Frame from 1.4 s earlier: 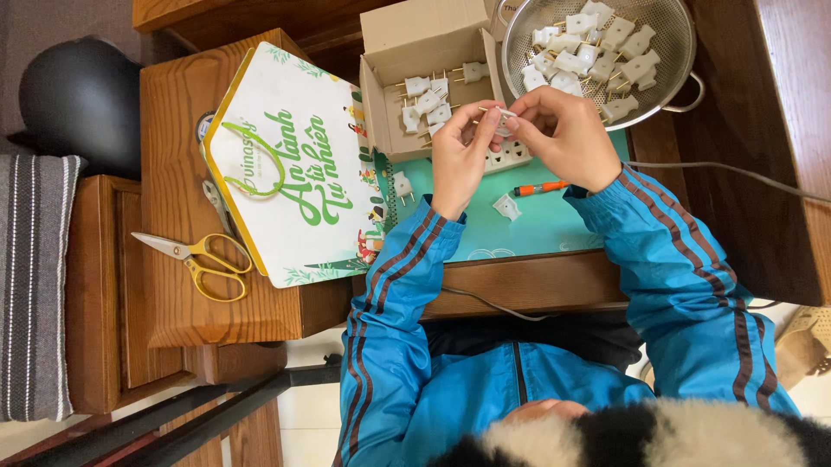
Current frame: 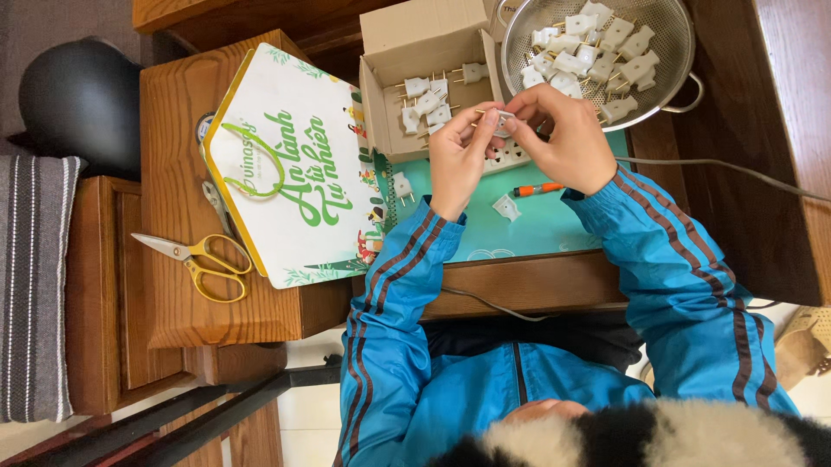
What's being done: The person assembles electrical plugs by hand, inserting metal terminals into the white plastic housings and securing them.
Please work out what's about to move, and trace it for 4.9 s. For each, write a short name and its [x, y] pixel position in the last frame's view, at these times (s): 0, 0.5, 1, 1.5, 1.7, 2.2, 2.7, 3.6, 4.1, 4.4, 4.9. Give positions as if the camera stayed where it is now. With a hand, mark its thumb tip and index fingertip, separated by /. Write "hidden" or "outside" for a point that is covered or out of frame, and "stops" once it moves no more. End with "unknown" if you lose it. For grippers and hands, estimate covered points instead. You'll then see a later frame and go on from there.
white plug housing with brass pins: [503, 123] [513, 121] [512, 121] [512, 121] [510, 120] [495, 117] [490, 119] [474, 112] [482, 117] [488, 120] [491, 121]
grey electrical cord: [686, 162] [681, 157] [682, 156] [681, 159] [682, 160] [678, 152] [675, 153] [667, 145] [672, 154] stops
left hand: [494, 114]/[503, 109] [501, 117]/[506, 108] [499, 118]/[506, 108] [501, 118]/[508, 110] [497, 116]/[504, 108] [485, 109]/[493, 101] [483, 110]/[490, 101] [461, 102]/[465, 91] [470, 107]/[477, 97] [477, 109]/[481, 95] [479, 110]/[485, 97]
right hand: [507, 121]/[510, 113] [509, 127]/[516, 115] [501, 131]/[516, 116] [503, 130]/[515, 117] [500, 127]/[514, 114] [510, 118]/[515, 114] [507, 122]/[497, 116] [507, 117]/[499, 121] [499, 122]/[508, 104] [503, 124]/[500, 119] [507, 128]/[498, 125]

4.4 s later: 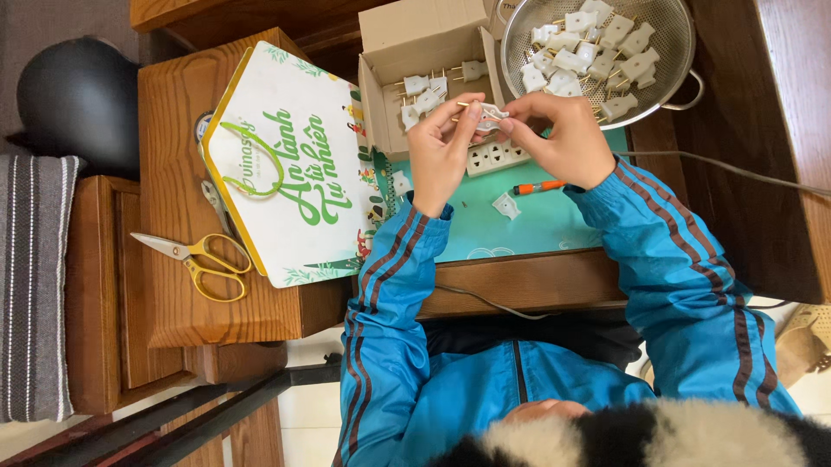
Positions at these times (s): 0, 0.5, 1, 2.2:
white plug housing with brass pins: [488, 118] [491, 119] [492, 121] [459, 100]
grey electrical cord: [675, 153] [676, 153] [676, 152] [653, 134]
left hand: [477, 107]/[481, 93] [479, 109]/[485, 95] [482, 110]/[488, 95] [444, 93]/[453, 83]
right hand: [503, 122]/[500, 117] [507, 127]/[498, 124] [509, 126]/[502, 123] [539, 112]/[535, 118]

